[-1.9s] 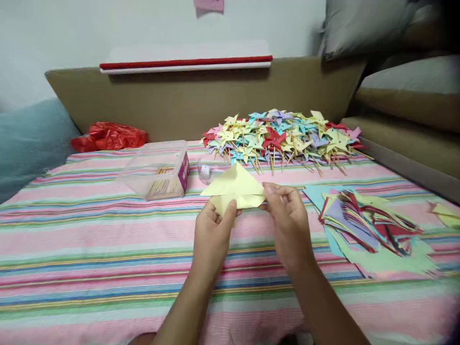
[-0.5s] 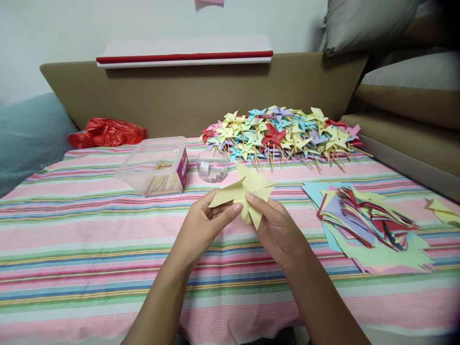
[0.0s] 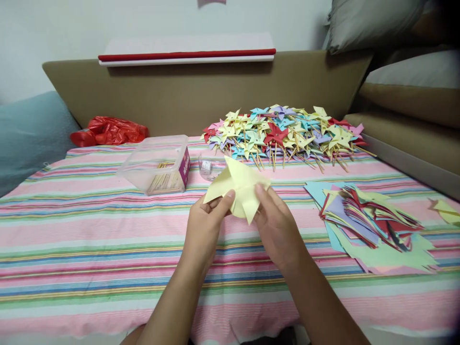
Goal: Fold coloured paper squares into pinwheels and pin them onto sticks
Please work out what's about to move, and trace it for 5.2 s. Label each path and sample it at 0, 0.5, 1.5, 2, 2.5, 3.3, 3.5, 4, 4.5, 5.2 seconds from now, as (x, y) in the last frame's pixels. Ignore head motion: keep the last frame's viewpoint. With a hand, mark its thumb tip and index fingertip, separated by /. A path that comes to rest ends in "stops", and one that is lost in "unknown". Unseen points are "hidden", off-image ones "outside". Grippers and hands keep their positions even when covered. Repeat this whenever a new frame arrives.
yellow paper pinwheel: (238, 190) (224, 186) (240, 187) (239, 186) (236, 186) (250, 194) (254, 184) (238, 188) (224, 188) (239, 189)
left hand: (237, 190)/(237, 184) (224, 186)/(224, 183) (240, 194)/(238, 190) (240, 196)/(239, 187) (236, 192)/(240, 185) (240, 199)/(235, 200) (258, 205)/(247, 188) (235, 189)/(232, 193) (223, 186)/(221, 189) (239, 192)/(236, 196)
right hand: (257, 183)/(247, 178) (239, 203)/(236, 204) (243, 195)/(244, 196) (243, 195)/(244, 197) (242, 195)/(263, 182) (249, 196)/(260, 182) (256, 187)/(264, 181) (253, 190)/(254, 186) (234, 208)/(232, 205) (243, 196)/(246, 199)

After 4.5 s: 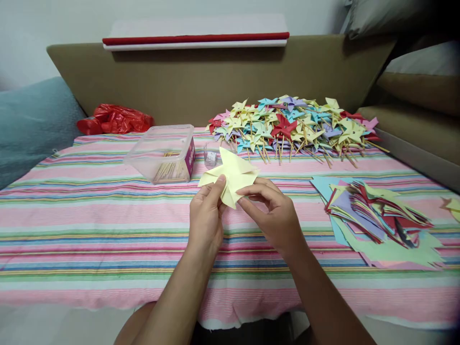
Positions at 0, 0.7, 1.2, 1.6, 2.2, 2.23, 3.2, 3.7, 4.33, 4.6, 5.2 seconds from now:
yellow paper pinwheel: (231, 176) (245, 178) (246, 178) (245, 180) (251, 192) (251, 192) (242, 181) (231, 179) (243, 178) (243, 178) (247, 179)
left hand: (230, 175)/(227, 178) (246, 181)/(242, 185) (247, 182)/(243, 184) (245, 180)/(240, 186) (253, 195)/(245, 200) (253, 195)/(246, 196) (242, 179)/(242, 183) (235, 176)/(233, 185) (246, 183)/(243, 186) (246, 183)/(243, 185) (253, 186)/(249, 185)
right hand: (240, 197)/(238, 194) (249, 185)/(252, 189) (249, 186)/(254, 190) (255, 184)/(284, 170) (250, 196)/(262, 178) (252, 194)/(264, 178) (259, 180)/(260, 179) (243, 194)/(241, 194) (250, 186)/(251, 187) (251, 185)/(251, 187) (251, 186)/(258, 190)

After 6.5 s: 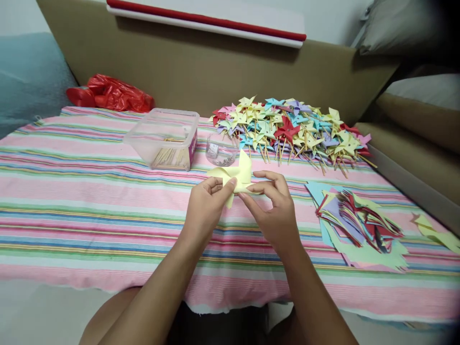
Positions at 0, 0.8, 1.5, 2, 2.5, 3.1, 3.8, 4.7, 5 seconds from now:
yellow paper pinwheel: (236, 178) (221, 196) (200, 189) (187, 177) (208, 171) (238, 178) (253, 188) (263, 193) (264, 193)
left hand: (241, 178)/(235, 190) (219, 187)/(222, 207) (192, 181)/(206, 201) (184, 171)/(195, 179) (209, 170)/(211, 171) (243, 177)/(238, 181) (252, 190)/(248, 197) (268, 201)/(257, 206) (268, 201)/(258, 206)
right hand: (243, 192)/(246, 192) (233, 145)/(234, 146) (222, 157)/(225, 155) (236, 149)/(234, 146) (278, 193)/(278, 190) (265, 214)/(265, 199) (264, 206)/(262, 209) (268, 205)/(263, 205) (267, 204)/(264, 204)

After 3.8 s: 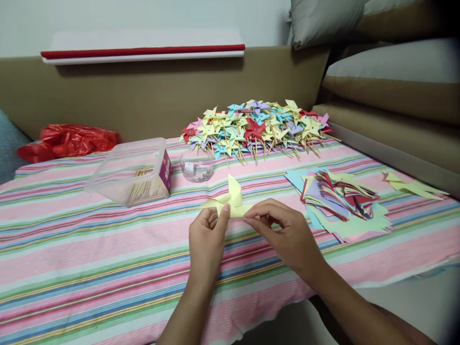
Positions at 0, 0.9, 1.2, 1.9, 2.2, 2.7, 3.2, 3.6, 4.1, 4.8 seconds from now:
yellow paper pinwheel: (232, 203) (243, 205) (243, 205) (247, 206) (250, 206) (252, 207) (256, 209) (249, 210) (249, 228) (265, 203)
small metal pin: (244, 218) (244, 216) (245, 216) (249, 213) (250, 211) hidden hidden hidden (253, 215) hidden
left hand: (232, 205)/(231, 212) (248, 213)/(241, 220) (248, 213)/(242, 220) (249, 215)/(249, 218) (252, 216)/(252, 213) (250, 218)/(252, 214) (248, 218)/(251, 215) (244, 220)/(243, 217) (236, 227)/(246, 221) (220, 212)/(200, 192)
right hand: (246, 219)/(245, 222) (250, 216)/(246, 218) (249, 215)/(247, 216) (252, 213)/(251, 216) (252, 212)/(252, 215) (253, 212)/(252, 201) (253, 214)/(250, 209) (257, 208)/(256, 207) (266, 221)/(257, 221) (271, 205)/(263, 202)

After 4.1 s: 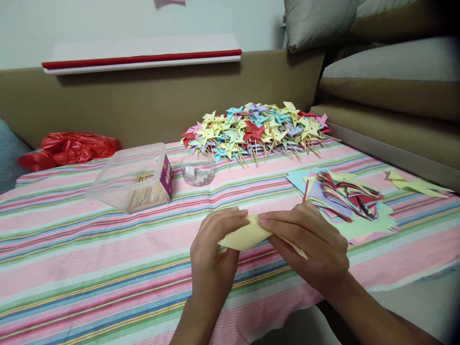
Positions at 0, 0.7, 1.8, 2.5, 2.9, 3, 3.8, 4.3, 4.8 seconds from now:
yellow paper pinwheel: (253, 232) (268, 205) (252, 206) (236, 214) (241, 205) (239, 203) (262, 199) (285, 191) (288, 235)
thin wooden stick: hidden hidden hidden hidden hidden hidden (117, 162) (235, 199) (225, 205)
left hand: (240, 231)/(250, 225) (222, 217)/(201, 197) (210, 217)/(212, 205) (157, 162)/(155, 166) unknown
right hand: (270, 224)/(261, 225) (274, 208)/(266, 204) (262, 207)/(251, 206) (247, 214)/(236, 214) (253, 206)/(244, 207) (251, 204)/(243, 204) (264, 200)/(259, 198) (285, 194)/(287, 191) (291, 227)/(295, 236)

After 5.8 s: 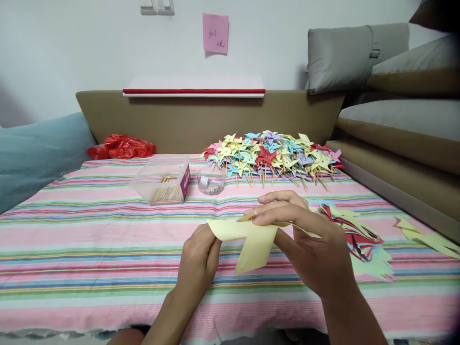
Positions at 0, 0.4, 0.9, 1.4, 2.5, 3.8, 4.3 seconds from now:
yellow paper pinwheel: (254, 234) (255, 234) (257, 230) (254, 224) (261, 213) (200, 191) (299, 109)
thin wooden stick: (240, 219) (241, 220) (240, 221) hidden hidden (217, 214) (311, 122)
left hand: (219, 235)/(230, 237) (219, 238)/(234, 235) (215, 236)/(231, 229) (216, 235)/(231, 231) (219, 235)/(232, 228) (227, 220)/(230, 218) (242, 232)/(248, 245)
right hand: (259, 224)/(254, 226) (259, 225)/(254, 227) (261, 225)/(259, 229) (260, 223)/(253, 217) (259, 217)/(260, 198) (227, 232)/(226, 252) (305, 126)/(306, 138)

